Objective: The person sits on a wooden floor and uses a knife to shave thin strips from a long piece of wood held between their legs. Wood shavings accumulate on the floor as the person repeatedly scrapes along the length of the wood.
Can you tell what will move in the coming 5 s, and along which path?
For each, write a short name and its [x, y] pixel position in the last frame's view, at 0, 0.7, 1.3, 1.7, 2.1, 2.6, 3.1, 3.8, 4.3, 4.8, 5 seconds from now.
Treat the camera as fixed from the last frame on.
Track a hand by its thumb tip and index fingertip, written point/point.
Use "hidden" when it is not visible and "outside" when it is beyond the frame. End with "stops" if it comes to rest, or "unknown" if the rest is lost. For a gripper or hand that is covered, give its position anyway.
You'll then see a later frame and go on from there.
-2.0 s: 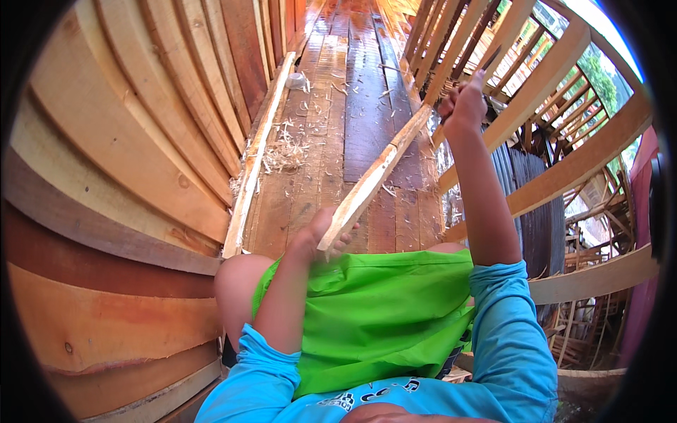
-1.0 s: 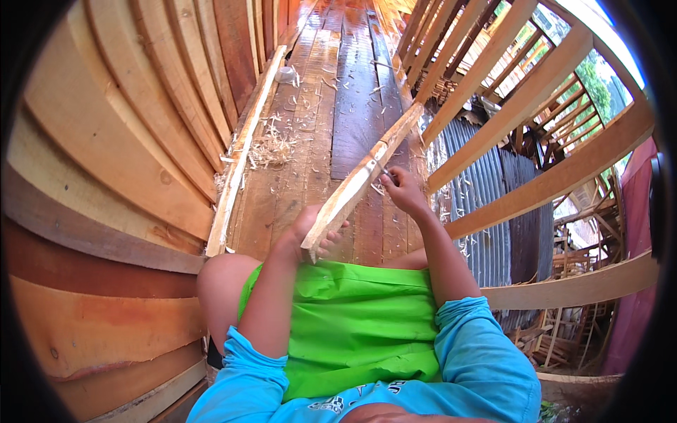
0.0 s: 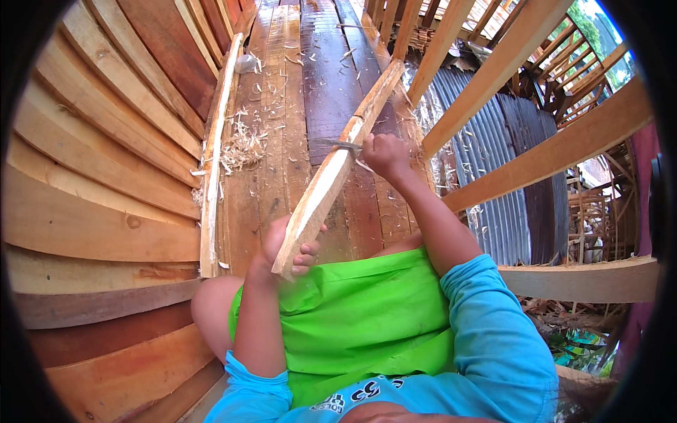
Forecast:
knife: [348, 146] [349, 143] [346, 141] [337, 141] [374, 106] [351, 128] [348, 124] [349, 130] [347, 131] [405, 108] [430, 117]
right hand: [365, 137]/[373, 157] [367, 140]/[372, 156] [366, 133]/[369, 152] [361, 134]/[366, 150] [383, 114]/[388, 134] [355, 139]/[371, 143] [355, 135]/[370, 141] [351, 140]/[365, 158] [351, 136]/[364, 153] [405, 108]/[401, 132] [418, 111]/[402, 123]

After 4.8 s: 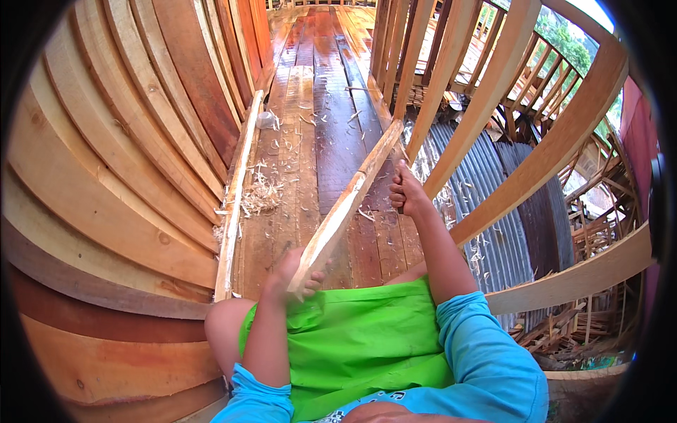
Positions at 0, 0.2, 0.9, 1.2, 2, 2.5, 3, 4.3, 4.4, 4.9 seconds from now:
knife: [402, 161] [424, 167] [351, 204] [333, 226] [346, 205] [354, 195] [354, 194] [364, 187] [366, 188] [350, 189]
right hand: [402, 161]/[399, 182] [413, 163]/[400, 173] [354, 213]/[360, 219] [349, 214]/[357, 229] [359, 200]/[364, 213] [365, 198]/[374, 211] [367, 196]/[374, 212] [380, 188]/[385, 204] [381, 183]/[384, 201] [368, 189]/[371, 207]

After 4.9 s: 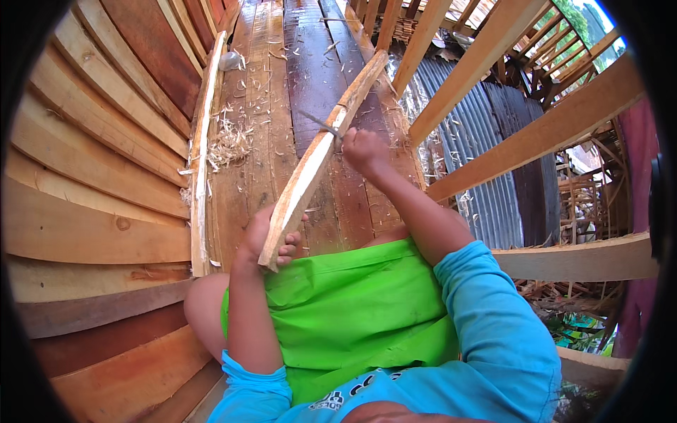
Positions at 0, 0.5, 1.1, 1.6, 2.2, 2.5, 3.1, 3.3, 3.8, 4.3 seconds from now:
knife: [330, 129] [327, 143] [333, 131] [346, 124] [332, 140] [318, 151] [343, 126] [352, 115] [341, 127] [337, 124]
right hand: [352, 129]/[356, 148] [343, 135]/[349, 153] [355, 124]/[361, 136] [368, 118]/[371, 133] [355, 128]/[362, 141] [347, 132]/[352, 145] [365, 122]/[368, 138] [366, 124]/[365, 140] [363, 122]/[366, 138] [357, 126]/[361, 139]

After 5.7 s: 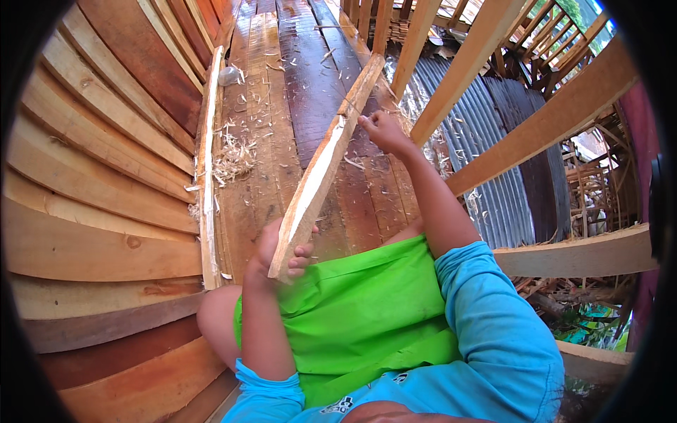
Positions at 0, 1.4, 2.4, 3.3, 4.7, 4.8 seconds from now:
knife: [355, 112] [398, 101] [313, 183] [326, 163] [329, 151] [335, 139]
right hand: [364, 116]/[369, 131] [405, 97]/[393, 111] [327, 171]/[346, 192] [342, 152]/[352, 171] [347, 155]/[356, 162] [348, 144]/[356, 153]

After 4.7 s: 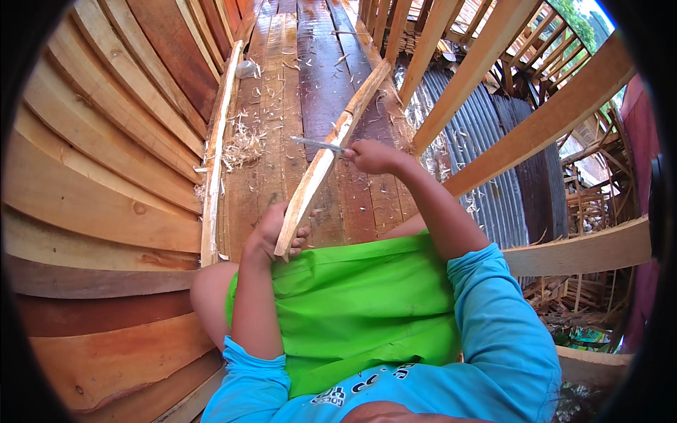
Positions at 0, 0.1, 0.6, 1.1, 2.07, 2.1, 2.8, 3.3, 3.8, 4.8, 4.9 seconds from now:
knife: [330, 147] [336, 137] [330, 153] [328, 153] [340, 136] [334, 136] [352, 119] [337, 129] [345, 121] [340, 132] [341, 134]
left hand: [298, 202]/[315, 215] [299, 203]/[315, 215] [295, 202]/[310, 218] [294, 204]/[309, 219] [295, 203]/[311, 217] [292, 202]/[308, 216] [298, 203]/[315, 219] [296, 204]/[314, 218] [300, 197]/[315, 213] [293, 215]/[311, 235] [292, 215]/[311, 235]
right hand: [346, 152]/[354, 159] [348, 142]/[355, 151] [344, 146]/[356, 165] [346, 140]/[354, 158] [352, 138]/[360, 154] [353, 135]/[359, 155] [372, 122]/[373, 141] [355, 130]/[362, 151] [365, 123]/[367, 140] [348, 137]/[362, 154] [340, 139]/[361, 158]

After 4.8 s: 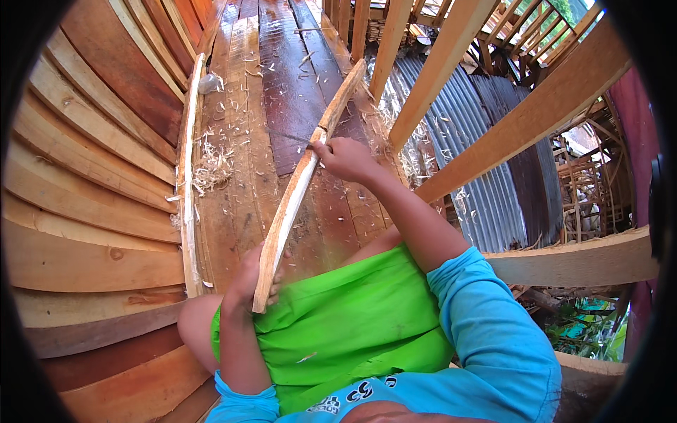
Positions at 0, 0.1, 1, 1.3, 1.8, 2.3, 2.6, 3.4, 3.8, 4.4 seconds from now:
long carved wooden stick: [301, 176] [299, 177] [292, 169] [298, 166] [302, 167] [300, 169] [294, 171] [289, 167] stops
knife: [306, 142] [307, 144] [298, 153] [320, 127] [330, 121] [330, 121] [323, 123] [313, 129] [330, 109] [309, 119]
left hand: [264, 241]/[286, 259] [262, 241]/[285, 258] [258, 214]/[284, 239] [263, 210]/[290, 235] [268, 212]/[294, 236] [267, 216]/[291, 242] [261, 224]/[285, 248] [258, 215]/[283, 242] stops
right hand: [314, 147]/[333, 162] [305, 151]/[332, 166] [318, 141]/[332, 154] [333, 130]/[341, 143] [351, 115]/[355, 134] [351, 117]/[356, 132] [341, 120]/[350, 136] [324, 133]/[337, 137] [340, 116]/[340, 130] [313, 126]/[326, 147]

